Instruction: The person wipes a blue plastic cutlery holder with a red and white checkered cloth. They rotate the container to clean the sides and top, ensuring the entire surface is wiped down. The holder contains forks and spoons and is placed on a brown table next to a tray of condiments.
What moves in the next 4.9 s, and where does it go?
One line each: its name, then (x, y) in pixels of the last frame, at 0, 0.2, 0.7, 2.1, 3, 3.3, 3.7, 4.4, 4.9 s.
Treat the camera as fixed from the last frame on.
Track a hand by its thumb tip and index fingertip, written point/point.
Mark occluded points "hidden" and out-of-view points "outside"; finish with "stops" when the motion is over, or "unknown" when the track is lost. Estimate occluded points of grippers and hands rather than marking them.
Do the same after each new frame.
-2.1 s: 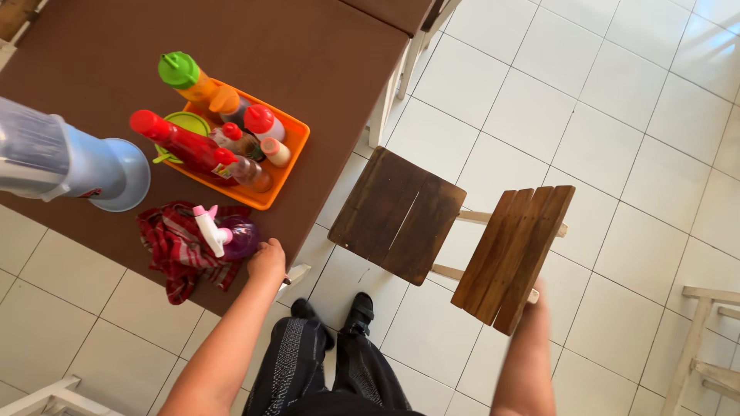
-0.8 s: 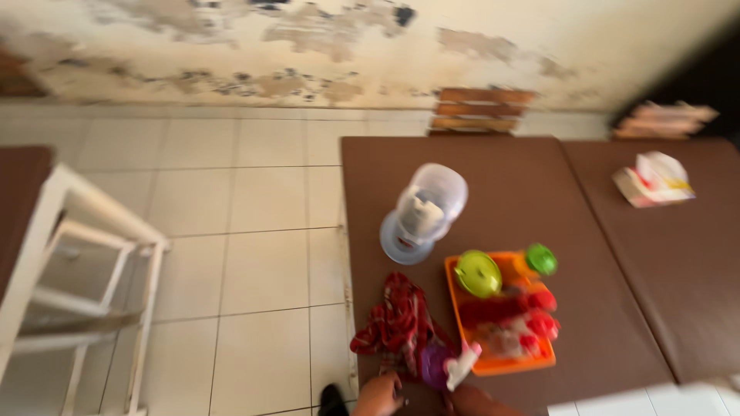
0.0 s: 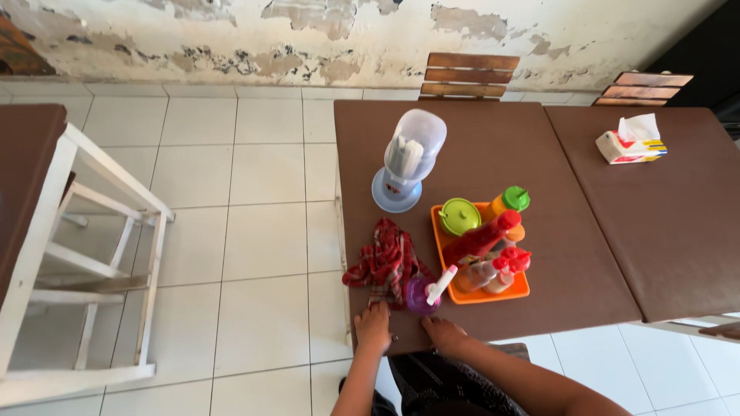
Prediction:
left hand: (391, 335)/(386, 311) (391, 329)/(388, 307) (392, 325)/(386, 303) (336, 301)/(332, 290) (322, 297)/(319, 296) (332, 351)/(328, 347) (324, 331)/(320, 327) (413, 344)/(410, 336) (399, 363)/(402, 358)
right hand: (426, 347)/(418, 319) (426, 345)/(419, 316) (432, 331)/(425, 311) (418, 345)/(413, 332) (635, 285)/(632, 261) (625, 295)/(620, 272) (608, 291)/(608, 268) (537, 331)/(539, 328) (530, 292)/(533, 292)

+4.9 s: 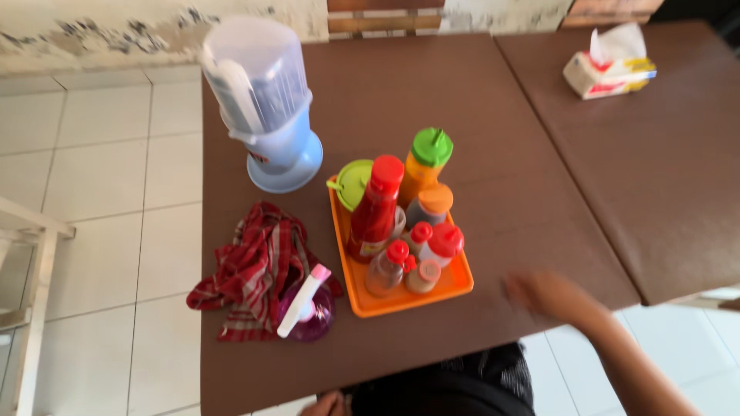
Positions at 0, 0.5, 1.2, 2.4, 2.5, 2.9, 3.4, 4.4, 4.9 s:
blue cutlery holder with clear lid: (266, 110) (266, 110) (266, 110) (266, 110) (266, 110) (266, 110) (266, 110) (266, 110) (274, 131)
red and white checkered cloth: (254, 272) (254, 272) (254, 272) (254, 272) (254, 272) (276, 256) (544, 210) (527, 214) (505, 223)
orange tray of condiments: (399, 240) (388, 253) (412, 202) (434, 139) stops
purple spray bottle: (305, 309) (305, 309) (305, 309) (305, 309) (305, 309) (301, 311) (346, 225) (359, 104) (359, 104)
left hand: (343, 389)/(349, 382) (370, 329)/(338, 302) (387, 246)/(377, 237) (373, 343)/(372, 332) (334, 353)/(316, 344) (338, 327)/(277, 313) (380, 242)/(338, 212) (345, 160)/(315, 137) (296, 154)/(226, 143)
right hand: (506, 273)/(512, 274) (456, 266)/(454, 245) (469, 212)/(469, 194) (462, 175)/(454, 170) (384, 215)/(373, 199) (327, 206)/(314, 203) (682, 138)/(672, 134) (613, 135)/(596, 147) (554, 168)/(549, 170)

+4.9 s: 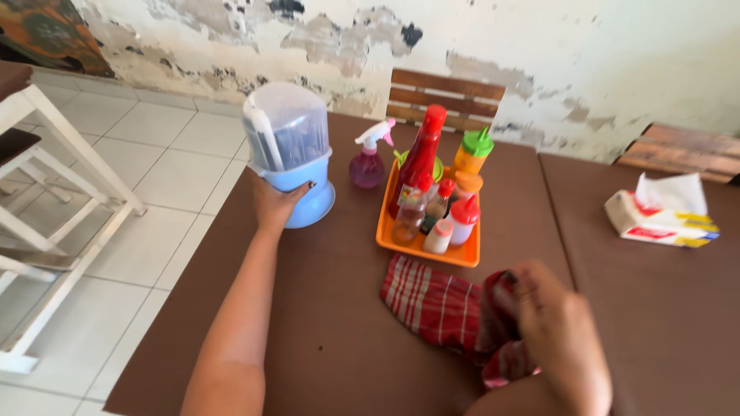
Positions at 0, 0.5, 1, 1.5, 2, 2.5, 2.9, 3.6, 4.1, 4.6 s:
blue cutlery holder with clear lid: (290, 156) (320, 212) (347, 255) (347, 254) (337, 256) (337, 256) (337, 256) (337, 256) (316, 276) (326, 270)
red and white checkered cloth: (462, 314) (457, 313) (430, 285) (461, 312) (434, 313) (477, 359) (490, 377) (551, 307) (369, 252) (385, 262)
left hand: (310, 183)/(257, 156) (322, 251)/(306, 216) (333, 299)/(308, 249) (299, 281)/(311, 253) (292, 261)/(302, 229) (434, 315)/(451, 287) (425, 299)/(427, 270) (333, 258)/(283, 155) (335, 287)/(315, 184) (341, 301)/(310, 206)
right hand: (520, 272)/(519, 272) (505, 256)/(503, 258) (445, 200)/(433, 196) (403, 247)/(386, 245) (442, 283)/(433, 266) (522, 313)/(509, 294) (550, 377)/(534, 368) (626, 317)/(574, 234) (332, 224)/(316, 192) (337, 210)/(326, 177)

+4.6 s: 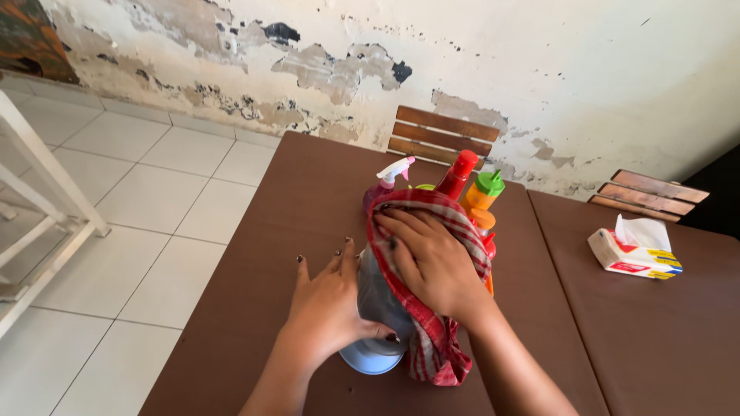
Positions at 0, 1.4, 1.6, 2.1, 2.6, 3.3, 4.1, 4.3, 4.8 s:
blue cutlery holder with clear lid: (379, 312) (366, 320) (364, 323) (372, 285) (357, 306) (348, 321) (394, 249) (377, 282) (353, 312)
red and white checkered cloth: (434, 300) (412, 338) (413, 322) (399, 319) (414, 301) (403, 325) (391, 336) (397, 328) (396, 318)
left hand: (389, 342)/(347, 244) (384, 323)/(347, 248) (379, 319)/(349, 244) (364, 316)/(353, 244) (381, 322)/(350, 256) (377, 331)/(352, 265) (376, 330)/(347, 265) (376, 331)/(348, 263) (371, 327)/(347, 265)
right hand: (397, 252)/(383, 218) (390, 301)/(375, 262) (402, 245)/(379, 228) (416, 294)/(415, 243) (412, 222)/(390, 212) (374, 256)/(370, 230) (406, 320)/(403, 277) (387, 295)/(389, 241) (426, 266)/(411, 229)

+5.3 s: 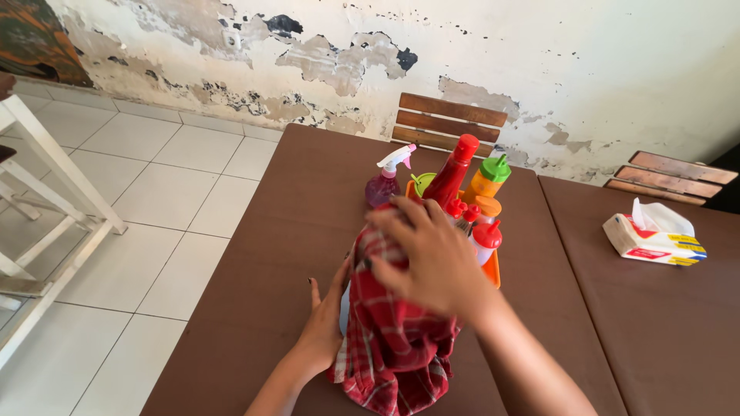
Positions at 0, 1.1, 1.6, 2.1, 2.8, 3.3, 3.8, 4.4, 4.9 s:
blue cutlery holder with clear lid: (348, 306) (346, 313) (387, 268) (350, 288) (379, 250) (400, 223) hidden hidden hidden
red and white checkered cloth: (393, 329) (401, 306) (388, 321) (404, 296) (401, 308) (377, 297) (404, 298) (394, 306) (402, 301)
left hand: (379, 327)/(347, 257) (376, 319)/(340, 257) (356, 328)/(346, 256) (329, 323)/(360, 268) (348, 323)/(354, 272) (351, 320)/(359, 275) (332, 326)/(355, 276) (348, 327)/(353, 276) (372, 334)/(352, 269)
right hand: (377, 263)/(372, 217) (393, 220)/(376, 203) (396, 288)/(388, 244) (422, 218)/(397, 199) (385, 220)/(370, 209) (384, 293)/(388, 244) (411, 214)/(386, 198) (372, 242)/(366, 222) (442, 213)/(413, 196)

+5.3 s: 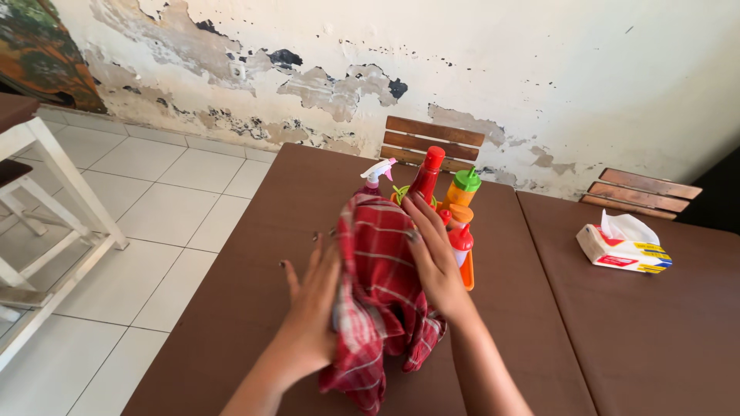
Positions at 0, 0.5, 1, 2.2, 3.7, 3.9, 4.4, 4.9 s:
blue cutlery holder with clear lid: hidden (355, 282) (339, 279) (363, 271) (342, 266) (344, 265) (358, 265) (363, 258)
red and white checkered cloth: (379, 295) (387, 330) (370, 303) (403, 315) (369, 257) (369, 257) (388, 273) (386, 273)
left hand: (371, 332)/(342, 242) (350, 283)/(334, 225) (358, 291)/(328, 204) (360, 283)/(324, 199) (352, 294)/(329, 204) (350, 291)/(328, 206) (351, 275)/(346, 249) (352, 270)/(348, 250)
right hand: (412, 236)/(403, 203) (380, 250)/(373, 218) (374, 255)/(357, 224) (398, 213)/(370, 204) (368, 276)/(368, 256) (368, 276)/(367, 255) (395, 256)/(399, 256) (394, 255)/(398, 256)

